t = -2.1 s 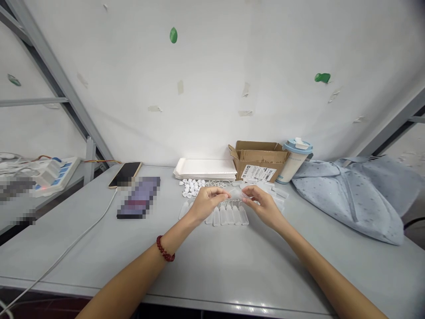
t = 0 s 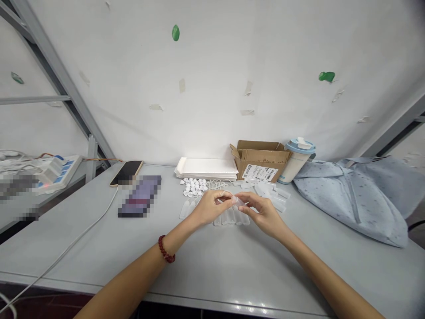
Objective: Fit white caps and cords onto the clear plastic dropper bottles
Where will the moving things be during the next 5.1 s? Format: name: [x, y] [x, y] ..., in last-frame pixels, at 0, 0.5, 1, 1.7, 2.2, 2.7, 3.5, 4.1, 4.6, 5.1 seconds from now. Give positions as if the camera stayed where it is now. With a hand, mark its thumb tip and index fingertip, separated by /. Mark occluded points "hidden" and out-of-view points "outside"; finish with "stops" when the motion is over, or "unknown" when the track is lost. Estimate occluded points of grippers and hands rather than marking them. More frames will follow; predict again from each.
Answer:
clear plastic dropper bottle: [238, 201] [240, 201] [241, 205] [253, 213] [250, 217] stops
white cap with cord: [234, 198] [236, 190] [239, 195] hidden hidden hidden [247, 206] stops
left hand: [236, 200]/[238, 203] [238, 204]/[239, 192] [246, 214]/[245, 197] [256, 221]/[253, 210] [253, 224]/[250, 214] [251, 226]/[249, 213] [214, 190]/[223, 190] [232, 198]/[231, 199] [218, 183]/[222, 176] [224, 191]/[226, 177]
right hand: [240, 206]/[234, 197] [244, 199]/[235, 193] [243, 199]/[235, 199] [250, 206]/[260, 216] [247, 209]/[254, 219] [247, 212]/[248, 215] [252, 191]/[250, 195] [255, 192]/[244, 190] [251, 187]/[246, 181] [247, 189]/[251, 188]

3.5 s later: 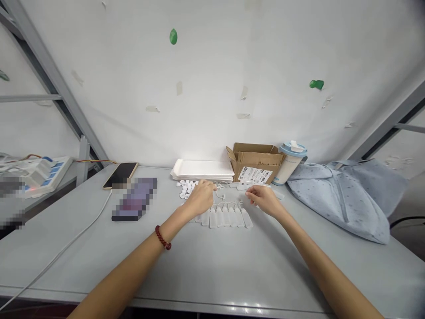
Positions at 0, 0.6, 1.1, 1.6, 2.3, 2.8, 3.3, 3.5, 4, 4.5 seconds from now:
clear plastic dropper bottle: hidden hidden [242, 186] [239, 187] [231, 192] [233, 194] [235, 194] [235, 194] [233, 198] [234, 201]
white cap with cord: hidden hidden [214, 183] [220, 183] [224, 186] [230, 187] [233, 187] [233, 187] [233, 188] [235, 193]
left hand: [210, 191]/[219, 192] [228, 199]/[227, 201] [214, 185]/[218, 178] [220, 193]/[222, 179] [224, 200]/[230, 186] [226, 206]/[235, 190] [227, 208]/[238, 194] [226, 207]/[238, 196] [233, 209]/[239, 189] [233, 210]/[240, 192]
right hand: [247, 193]/[245, 197] [250, 193]/[239, 191] [246, 188]/[241, 183] [242, 191]/[246, 190] [235, 197]/[239, 195] [234, 200]/[232, 184] [234, 198]/[234, 187] [234, 198]/[235, 187] [232, 201]/[235, 191] [230, 202]/[237, 195]

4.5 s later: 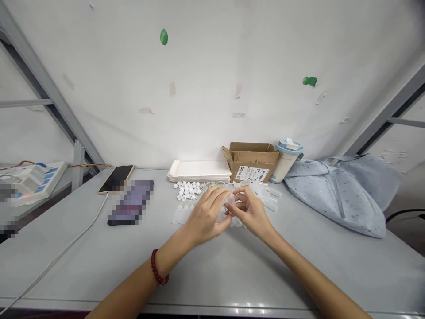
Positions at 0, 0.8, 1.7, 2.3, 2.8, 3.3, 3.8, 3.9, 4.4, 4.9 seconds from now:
clear plastic dropper bottle: [230, 202] [171, 252] [168, 243] [168, 248] stops
clear plastic dropper bottle: hidden hidden hidden hidden hidden [228, 202] [220, 201] [220, 202] [219, 207] [219, 210]
white cap with cord: [231, 193] [174, 236] [173, 234] [173, 233] [173, 233] [173, 233] [173, 233] [173, 233] hidden hidden
white cap with cord: hidden hidden hidden hidden hidden [205, 192] [211, 196] [211, 197] [215, 201] [215, 202]
left hand: [230, 210]/[236, 193] [160, 262]/[175, 238] [171, 244]/[185, 226] [209, 193]/[216, 194] [204, 190]/[209, 194] [206, 193]/[208, 195] [211, 197]/[212, 198] [212, 197]/[213, 197] [215, 201]/[217, 200] [217, 203]/[219, 200]
right hand: [227, 203]/[234, 195] [194, 274]/[188, 263] [201, 247]/[196, 249] [241, 196]/[235, 192] [245, 193]/[236, 193] [229, 202]/[227, 201] [226, 205]/[227, 202] [224, 207]/[227, 203] [220, 214]/[221, 202] [220, 216]/[218, 200]

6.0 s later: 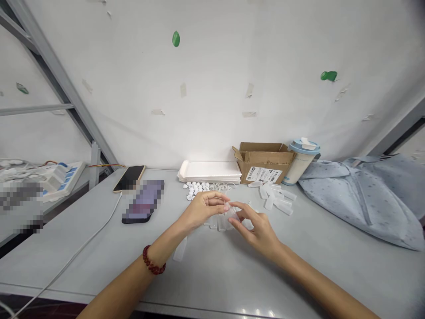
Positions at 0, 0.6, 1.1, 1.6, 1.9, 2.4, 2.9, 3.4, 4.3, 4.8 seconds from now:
clear plastic dropper bottle: [232, 213] [232, 208] [234, 210] [235, 210] [234, 212] [201, 247] [190, 250] [190, 245] [188, 250] [188, 250]
white cap with cord: [228, 204] [231, 199] [235, 200] [235, 200] [234, 203] [204, 231] [193, 236] stops
left hand: [231, 207]/[231, 202] [229, 209]/[234, 201] [236, 219]/[242, 202] [236, 218]/[239, 203] [236, 223]/[238, 207] [199, 260]/[209, 234] [183, 261]/[196, 239] [193, 248]/[202, 231] [209, 190]/[215, 190] [206, 190]/[215, 185]
right hand: [233, 218]/[229, 205] [236, 210]/[233, 200] [237, 208]/[234, 199] [236, 210]/[235, 201] [235, 211]/[234, 206] [226, 228]/[226, 218] [229, 218]/[230, 211] [234, 211]/[234, 207] [261, 191]/[254, 188] [264, 191]/[259, 184]

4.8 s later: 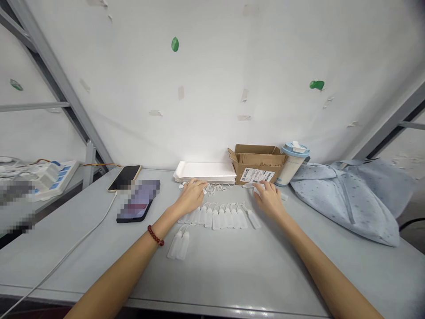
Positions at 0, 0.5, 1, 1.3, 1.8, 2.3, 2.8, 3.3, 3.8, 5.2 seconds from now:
clear plastic dropper bottle: hidden hidden [243, 193] [242, 191] [228, 204] [228, 204] [227, 205] [227, 204] [227, 206] [229, 212]
white cap with cord: hidden [202, 184] [210, 189] [212, 195] [218, 203] [218, 203] [219, 203] [218, 205] [218, 204] [227, 202]
left hand: [201, 190]/[210, 185] [201, 184]/[208, 176] [212, 190]/[215, 193] [212, 194]/[215, 198] [224, 201]/[225, 204] [224, 200]/[224, 203] [224, 203]/[223, 204] [226, 205]/[224, 205] [225, 203]/[224, 205] [229, 211]/[230, 201]
right hand: [257, 191]/[253, 185] [251, 192]/[247, 186] [254, 196]/[241, 193] [245, 194]/[237, 189] [234, 208]/[225, 200] [233, 210]/[225, 202] [233, 210]/[224, 202] [232, 211]/[224, 200] [232, 212]/[223, 202] [231, 205]/[224, 205]

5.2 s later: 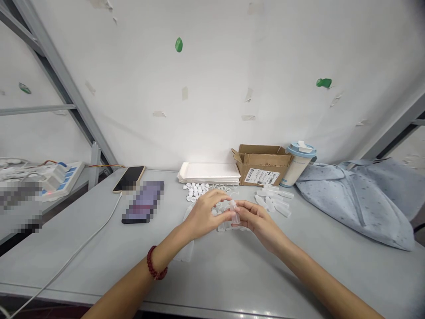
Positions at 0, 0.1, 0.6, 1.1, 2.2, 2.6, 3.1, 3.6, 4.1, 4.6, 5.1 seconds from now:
clear plastic dropper bottle: [234, 214] [234, 213] [232, 216] [211, 241] [196, 251] stops
clear plastic dropper bottle: hidden hidden hidden hidden hidden hidden hidden hidden hidden [245, 199] [234, 203]
white cap with cord: [232, 203] [233, 203] [231, 206] [213, 226] [198, 237] [198, 236] [199, 236] [199, 236] [199, 236] [199, 236] hidden
white cap with cord: hidden hidden hidden hidden hidden hidden hidden hidden [216, 185] [216, 191] [222, 198]
left hand: [235, 213]/[235, 202] [238, 221]/[238, 201] [236, 225]/[238, 208] [212, 254]/[218, 229] [199, 269]/[204, 237] [203, 245]/[206, 224] [215, 190]/[224, 191] [217, 192]/[223, 193] [211, 192]/[221, 188] [208, 201]/[219, 194] [216, 207]/[226, 203]
right hand: [237, 207]/[229, 206] [237, 206]/[229, 206] [235, 207]/[227, 207] [215, 242]/[207, 236] [214, 252]/[205, 240] [215, 247]/[206, 237] [232, 212]/[227, 216] [261, 198]/[258, 197] [260, 201]/[257, 199] [244, 203]/[240, 197] [239, 207]/[235, 201]

